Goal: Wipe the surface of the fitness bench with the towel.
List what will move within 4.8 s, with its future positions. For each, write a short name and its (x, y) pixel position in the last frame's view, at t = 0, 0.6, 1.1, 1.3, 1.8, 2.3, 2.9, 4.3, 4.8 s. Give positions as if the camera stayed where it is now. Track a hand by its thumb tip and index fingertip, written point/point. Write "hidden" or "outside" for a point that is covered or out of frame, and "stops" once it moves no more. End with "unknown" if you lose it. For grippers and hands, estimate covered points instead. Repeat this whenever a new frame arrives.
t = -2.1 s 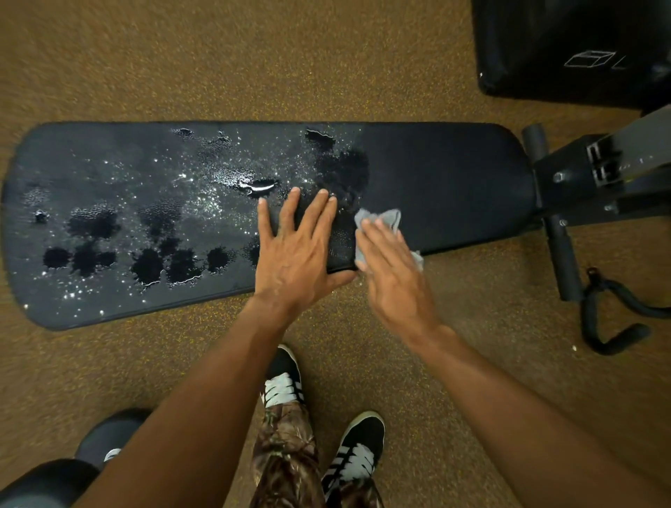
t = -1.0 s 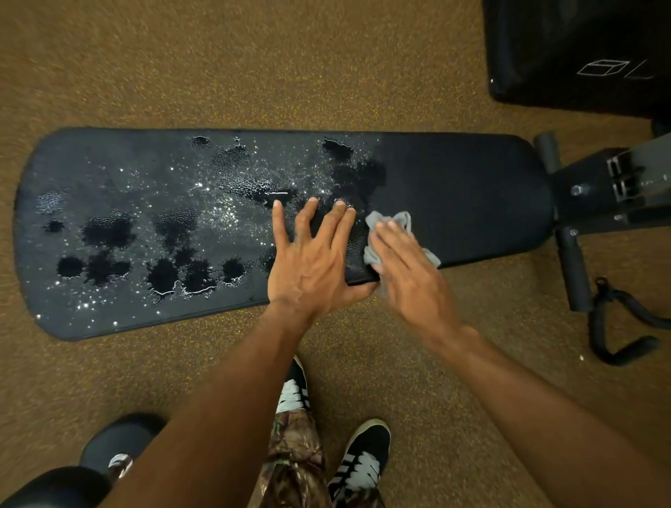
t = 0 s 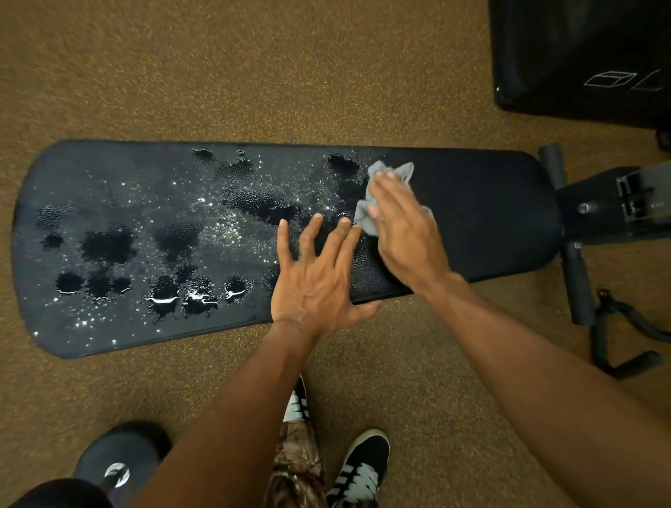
gray cloth towel: (391, 197) (408, 229) (411, 236) (402, 229) (399, 220) (374, 210) (396, 215) (343, 203) (341, 187)
left hand: (380, 301)/(345, 228) (396, 210)/(387, 197) (404, 216)/(395, 218) (379, 226)/(371, 169) (380, 195)/(381, 190) (365, 139)/(380, 137) (343, 156)/(346, 160) (378, 220)/(359, 186) (372, 222)/(367, 178)
right hand: (377, 208)/(377, 183) (395, 197)/(407, 204) (440, 192)/(438, 191) (438, 190)/(440, 192) (465, 183)/(438, 158) (415, 179)/(403, 194) (441, 181)/(417, 201) (431, 217)/(434, 200) (412, 223)/(442, 177)

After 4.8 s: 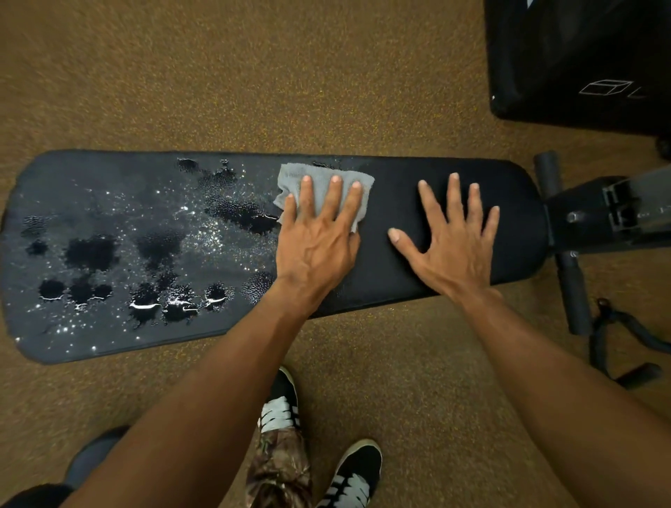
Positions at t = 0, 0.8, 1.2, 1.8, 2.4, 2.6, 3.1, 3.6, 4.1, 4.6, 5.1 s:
gray cloth towel: (324, 196) (346, 159) (338, 181) (314, 201) (331, 216) (342, 189) (333, 227) (328, 251) (304, 245) (302, 253) (321, 247)
left hand: (355, 231)/(351, 187) (359, 173)/(371, 139) (341, 211)/(350, 190) (317, 229)/(331, 200) (341, 233)/(345, 221) (357, 206)/(362, 200) (345, 246)/(350, 237) (334, 271)/(336, 261) (329, 276)/(321, 257) (335, 271)/(314, 225) (350, 251)/(343, 219)

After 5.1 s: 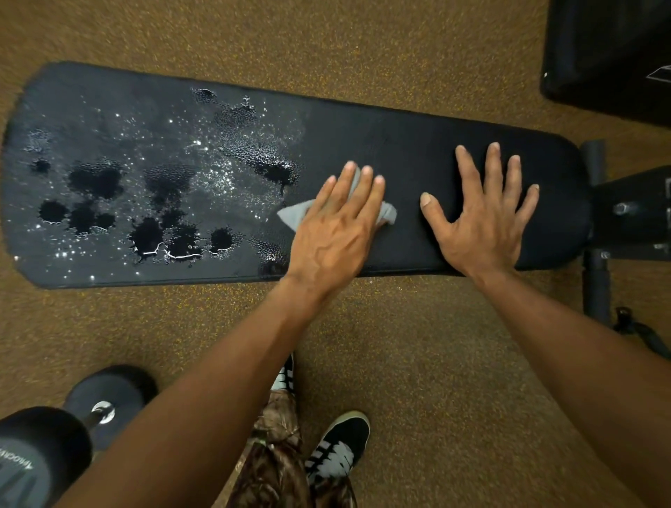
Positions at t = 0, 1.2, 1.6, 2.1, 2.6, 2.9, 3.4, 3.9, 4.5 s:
gray cloth towel: (340, 205) (348, 255) (364, 236) (326, 245) (304, 216) (284, 171) (268, 153) (260, 132) (268, 140)
left hand: (370, 213)/(367, 177) (382, 290)/(391, 245) (403, 256)/(401, 216) (362, 266)/(353, 221) (344, 228)/(330, 191) (274, 144)/(268, 122) (215, 71)/(273, 116) (296, 159)/(303, 152) (295, 167)/(292, 129)
right hand: (428, 194)/(467, 150) (430, 194)/(467, 149) (431, 194)/(468, 149) (432, 193)/(467, 149) (425, 191)/(450, 156) (350, 177)/(361, 144) (339, 179)/(366, 134) stops

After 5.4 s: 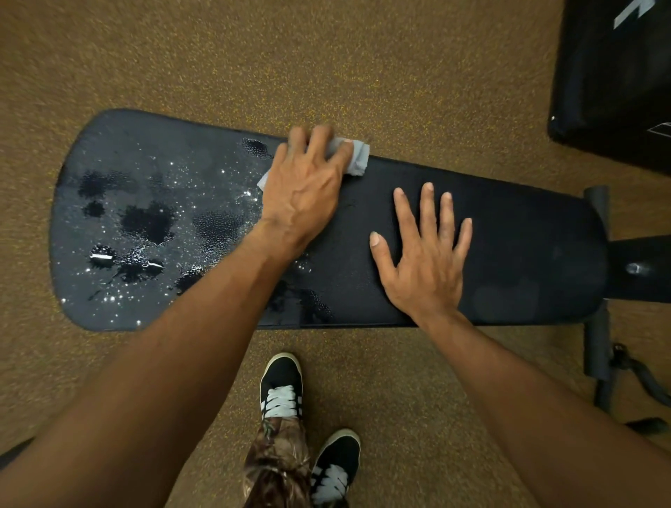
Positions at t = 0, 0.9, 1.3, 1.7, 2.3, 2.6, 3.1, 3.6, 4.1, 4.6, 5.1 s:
gray cloth towel: (323, 162) (308, 204) (297, 181) (316, 198) (284, 247) (282, 247) (285, 223) (300, 267) (276, 283) (259, 273) (257, 236)
left hand: (330, 164)/(337, 142) (311, 214)/(319, 194) (302, 180)/(309, 163) (339, 194)/(337, 181) (304, 255)/(309, 231) (293, 267)/(301, 244) (293, 234)/(306, 216) (305, 275)/(309, 261) (276, 292)/(281, 268) (259, 286)/(266, 262) (254, 241)/(253, 222)
right hand: (378, 235)/(406, 191) (379, 235)/(405, 191) (379, 234)/(407, 191) (378, 235)/(405, 192) (379, 234)/(405, 192) (378, 235)/(405, 192) (375, 239)/(399, 194) (349, 257)/(346, 214) (354, 254)/(348, 215) (363, 252)/(361, 212) (361, 252)/(360, 212)

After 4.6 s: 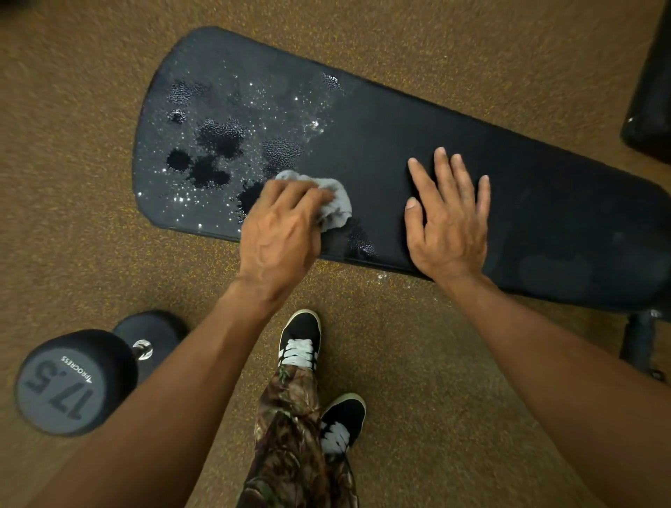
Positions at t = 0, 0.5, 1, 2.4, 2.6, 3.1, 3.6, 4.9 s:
gray cloth towel: (315, 200) (319, 163) (364, 203) (347, 152) (343, 163) (345, 169) (352, 175) (330, 83)
left hand: (313, 212)/(322, 192) (317, 166)/(317, 150) (366, 220)/(367, 207) (367, 176)/(360, 154) (375, 210)/(371, 156) (272, 171)/(269, 150) (179, 188)/(183, 199) (265, 139)/(193, 100)
right hand: (416, 199)/(422, 159) (415, 199)/(420, 159) (420, 196)/(421, 159) (416, 195)/(419, 159) (412, 195)/(419, 159) (290, 194)/(299, 147) (320, 191)/(332, 154) (320, 107)/(323, 69)

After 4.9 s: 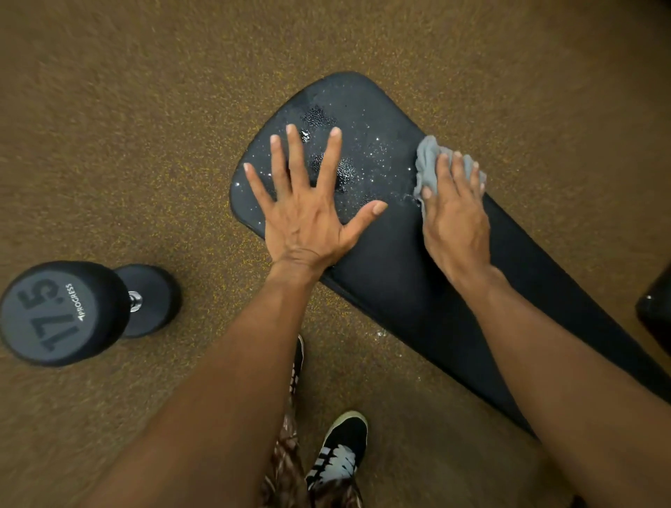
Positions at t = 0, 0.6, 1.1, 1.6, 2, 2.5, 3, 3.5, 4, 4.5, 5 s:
gray cloth towel: (445, 171) (416, 147) (396, 138) (387, 120) (411, 138) (410, 155) (408, 141) (389, 127) (390, 119) (387, 112) (379, 103)
left hand: (379, 198)/(331, 134) (373, 199)/(323, 138) (371, 197)/(319, 141) stops
right hand: (428, 187)/(443, 156) (404, 159)/(413, 127) (386, 148)/(393, 116) (383, 135)/(388, 104) (416, 151)/(418, 119) (424, 175)/(415, 138) (425, 156)/(413, 123) (400, 143)/(393, 110) (401, 131)/(396, 100) (396, 125)/(390, 94) (385, 114)/(385, 85)

